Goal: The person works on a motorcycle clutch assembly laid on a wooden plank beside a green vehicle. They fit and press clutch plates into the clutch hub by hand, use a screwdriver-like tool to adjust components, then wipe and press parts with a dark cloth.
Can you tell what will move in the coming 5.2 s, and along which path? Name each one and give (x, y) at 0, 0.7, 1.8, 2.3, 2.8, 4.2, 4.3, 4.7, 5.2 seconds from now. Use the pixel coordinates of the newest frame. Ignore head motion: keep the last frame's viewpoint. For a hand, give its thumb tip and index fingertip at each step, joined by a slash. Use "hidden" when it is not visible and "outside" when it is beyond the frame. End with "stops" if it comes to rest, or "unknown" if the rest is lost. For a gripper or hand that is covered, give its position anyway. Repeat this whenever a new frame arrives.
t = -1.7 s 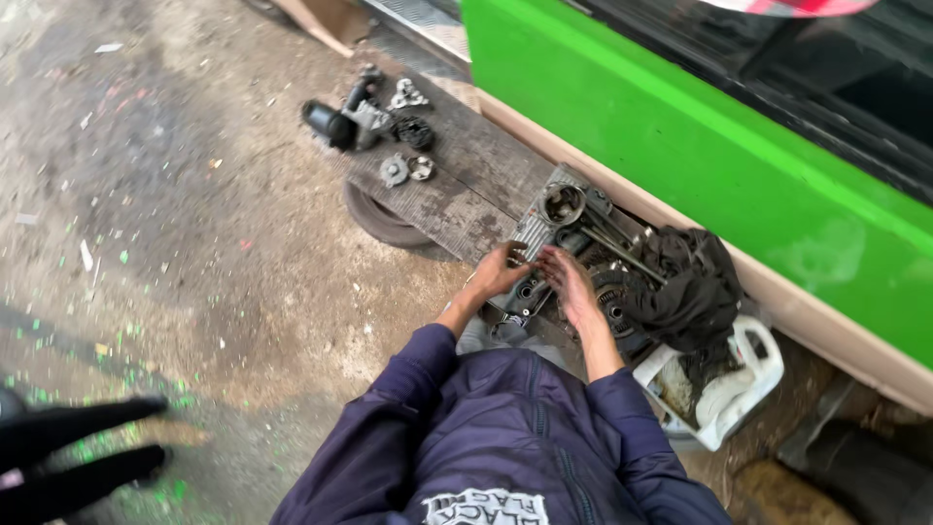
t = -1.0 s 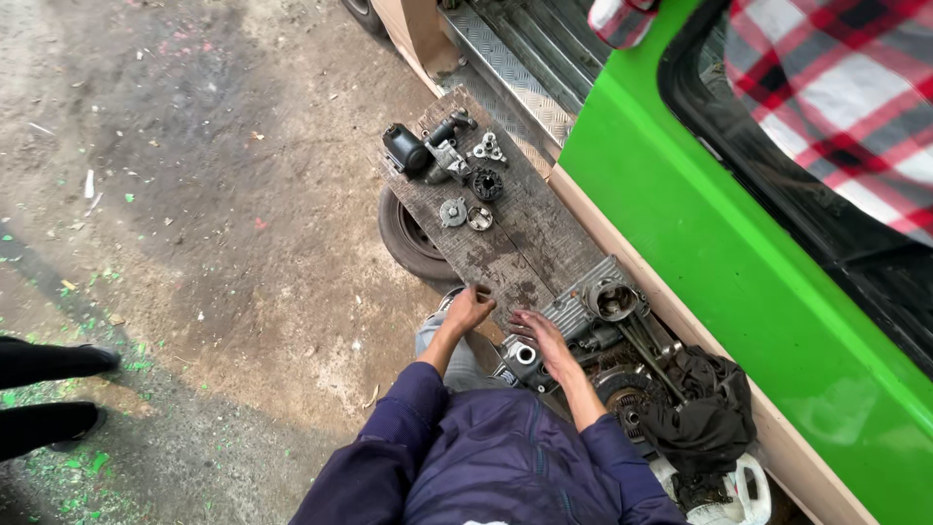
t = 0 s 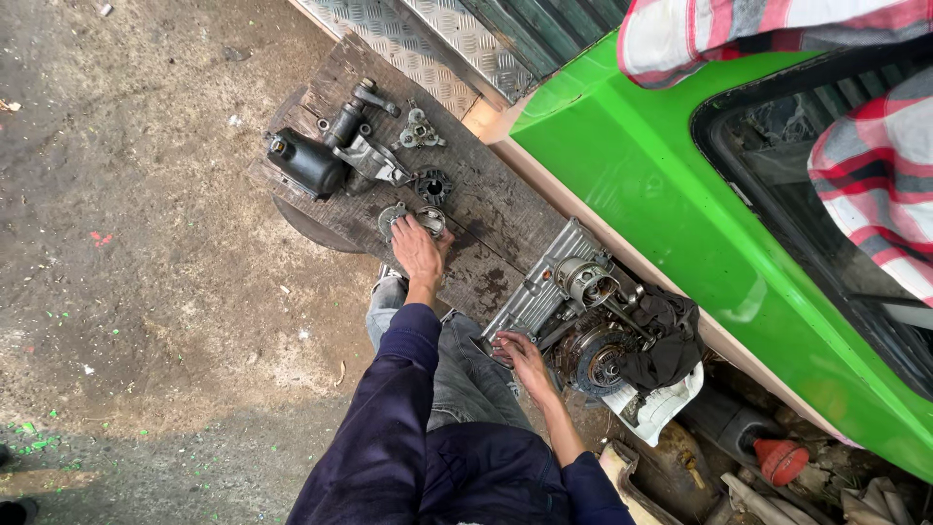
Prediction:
small silver metal piston: (430, 223) (517, 263) (638, 435) (677, 468) (656, 381) (551, 362) (538, 360) (553, 362) (592, 367)
left hand: (458, 236)/(407, 209) (516, 287)/(495, 238) (616, 409)/(599, 372) (656, 437)/(634, 412) (635, 363)/(621, 326) (536, 360)/(506, 333) (524, 360)/(490, 336) (537, 359)/(507, 332) (572, 361)/(552, 324)
right hand: (504, 339)/(496, 333) (536, 286)/(523, 278) (623, 420)/(608, 388) (653, 445)/(635, 412) (632, 399)/(645, 387) (563, 370)/(564, 352) (556, 370)/(556, 350) (584, 373)/(582, 359) (618, 381)/(606, 373)

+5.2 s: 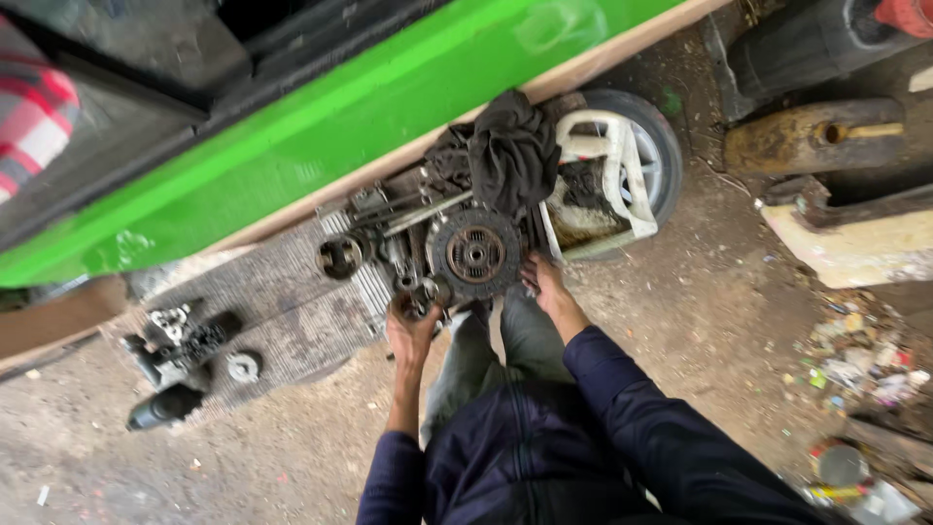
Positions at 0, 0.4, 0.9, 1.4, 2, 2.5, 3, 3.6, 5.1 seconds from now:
small silver metal piston: (430, 296) (455, 279) (460, 269) (485, 245) stops
dark-handled screwdriver-like tool: (529, 236) (529, 236) (527, 242) (556, 276) (531, 271) (523, 250) (513, 256) (516, 256) (508, 252)
left hand: (442, 297)/(407, 288) (471, 283)/(437, 271) (472, 278)/(437, 266) (499, 270)/(465, 220) (506, 261)/(478, 215) (510, 257)/(484, 212) stops
right hand: (529, 241)/(521, 244) (538, 225)/(534, 247) (516, 280)/(531, 258) (548, 261)/(546, 273) (539, 291)/(546, 271) (511, 259)/(515, 243) (508, 267)/(510, 252) (517, 270)/(512, 242) (513, 274)/(507, 246)

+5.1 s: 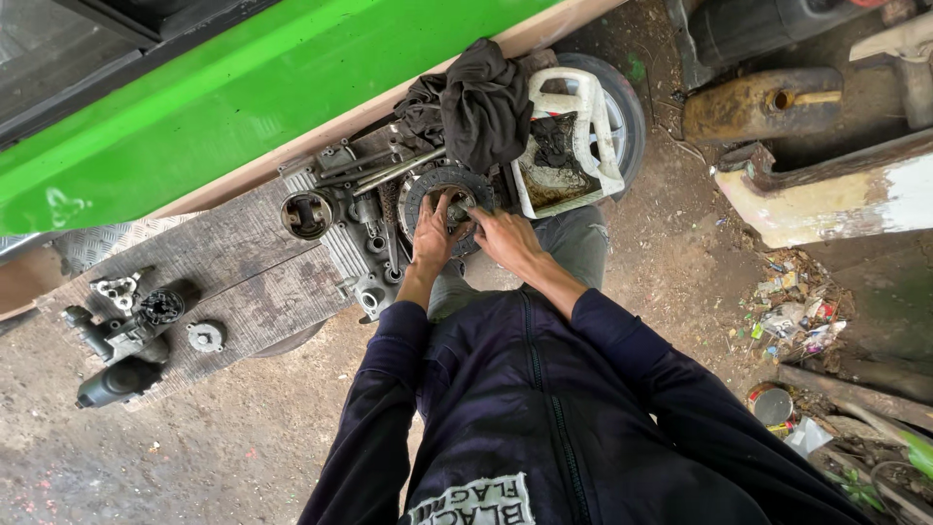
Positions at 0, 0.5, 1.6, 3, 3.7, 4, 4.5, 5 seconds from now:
right hand: (479, 234)/(473, 206) (480, 243)/(475, 220) (482, 244)/(481, 231) (493, 228)/(487, 209) (486, 215)/(483, 205) (491, 210)/(485, 202) (481, 208)/(477, 196) (479, 203)/(474, 195)

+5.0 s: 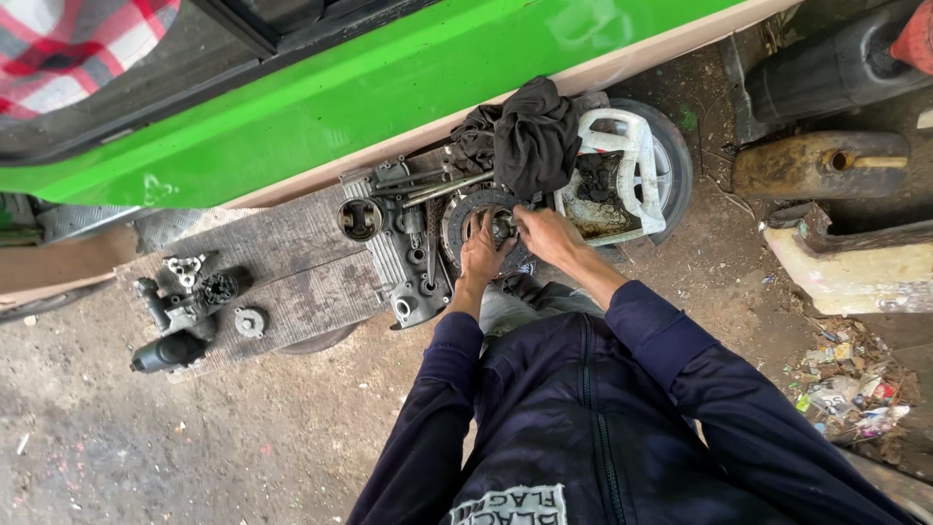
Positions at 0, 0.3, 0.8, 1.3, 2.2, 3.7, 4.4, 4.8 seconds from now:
left hand: (522, 239)/(492, 194) (520, 235)/(489, 191) (519, 235)/(488, 190) (520, 235)/(488, 190) (519, 239)/(495, 194) (516, 243)/(487, 205) (516, 241)/(471, 203) (515, 238)/(466, 203)
right hand: (523, 228)/(518, 220) (521, 236)/(510, 225) (519, 231)/(509, 218) (520, 227)/(509, 210) (514, 232)/(511, 221) (532, 241)/(529, 234) (519, 245)/(516, 229) (517, 248)/(515, 232)

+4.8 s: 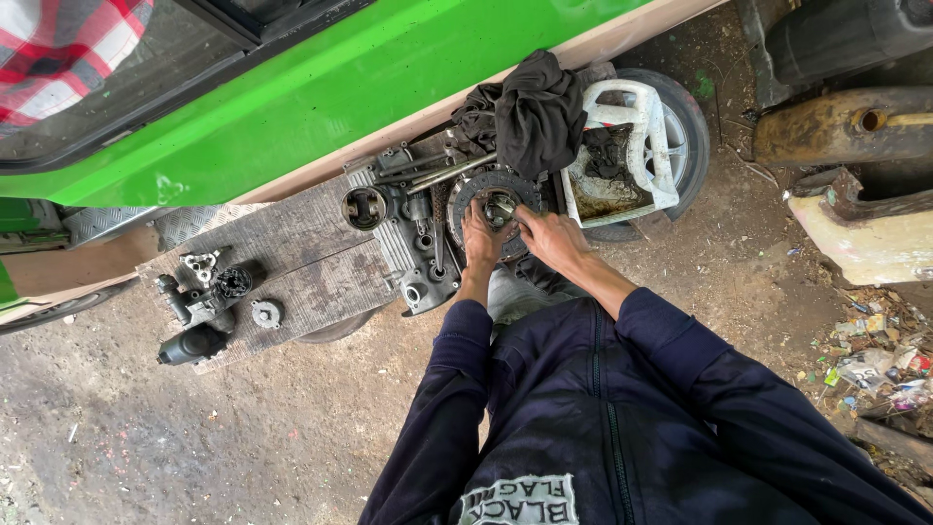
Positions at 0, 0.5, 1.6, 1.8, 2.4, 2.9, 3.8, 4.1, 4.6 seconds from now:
dark-handled screwdriver-like tool: (515, 216) (517, 211) (545, 219) (550, 222) (525, 217) (532, 231) (537, 230) stops
left hand: (523, 218)/(471, 185) (525, 218)/(473, 184) (515, 241)/(483, 190) (499, 243)/(498, 191) (508, 236)/(487, 195) (511, 234)/(494, 191) (501, 235)/(500, 195) (510, 237)/(506, 201) (510, 239)/(507, 203)
right hand: (525, 228)/(522, 212) (524, 223)/(521, 207) (547, 234)/(548, 221) (551, 234)/(552, 222) (542, 244)/(530, 213) (550, 250)/(542, 229) stops

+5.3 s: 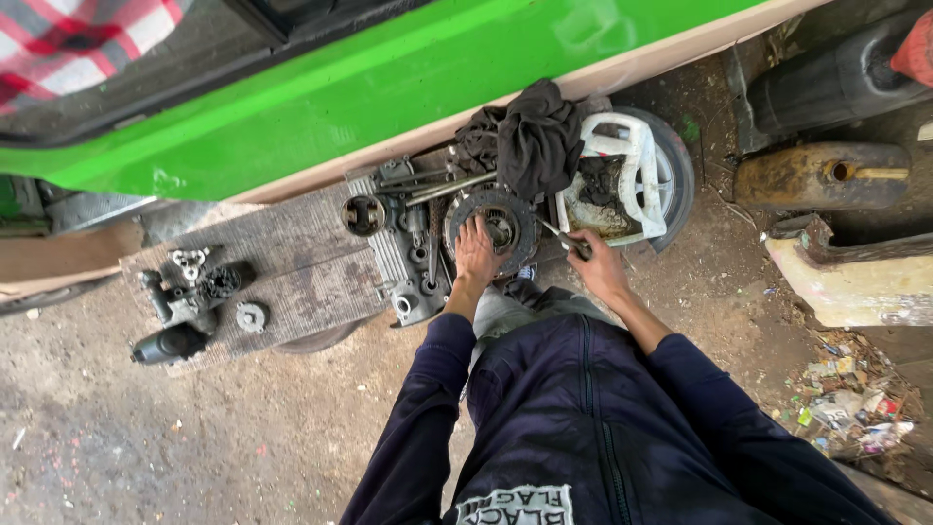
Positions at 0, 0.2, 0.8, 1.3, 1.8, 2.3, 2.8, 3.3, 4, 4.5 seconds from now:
small silver metal piston: (496, 230) (496, 231) (490, 233) (493, 234) (493, 233) (487, 232) (482, 229) (474, 228) (481, 225) (489, 230)
dark-handled screwdriver-like tool: (569, 241) (564, 241) (543, 238) (533, 240) (545, 256) (548, 256) (535, 241) (528, 237) (533, 233) (552, 231)
left hand: (513, 253)/(478, 208) (514, 250)/(475, 205) (510, 250)/(464, 208) (514, 250)/(473, 207) (514, 245)/(464, 211) (511, 240)/(457, 211) (510, 232)/(468, 215) (501, 230)/(473, 226) (506, 236)/(465, 215) (507, 244)/(464, 202)
right hand: (567, 252)/(567, 238) (565, 254)/(564, 239) (548, 254)/(548, 230) (548, 266)/(541, 242) (549, 273)/(549, 256) (548, 269)/(549, 258) (538, 260)/(539, 243) (539, 256)/(536, 236) (538, 252)/(536, 229) (547, 246)/(546, 228)

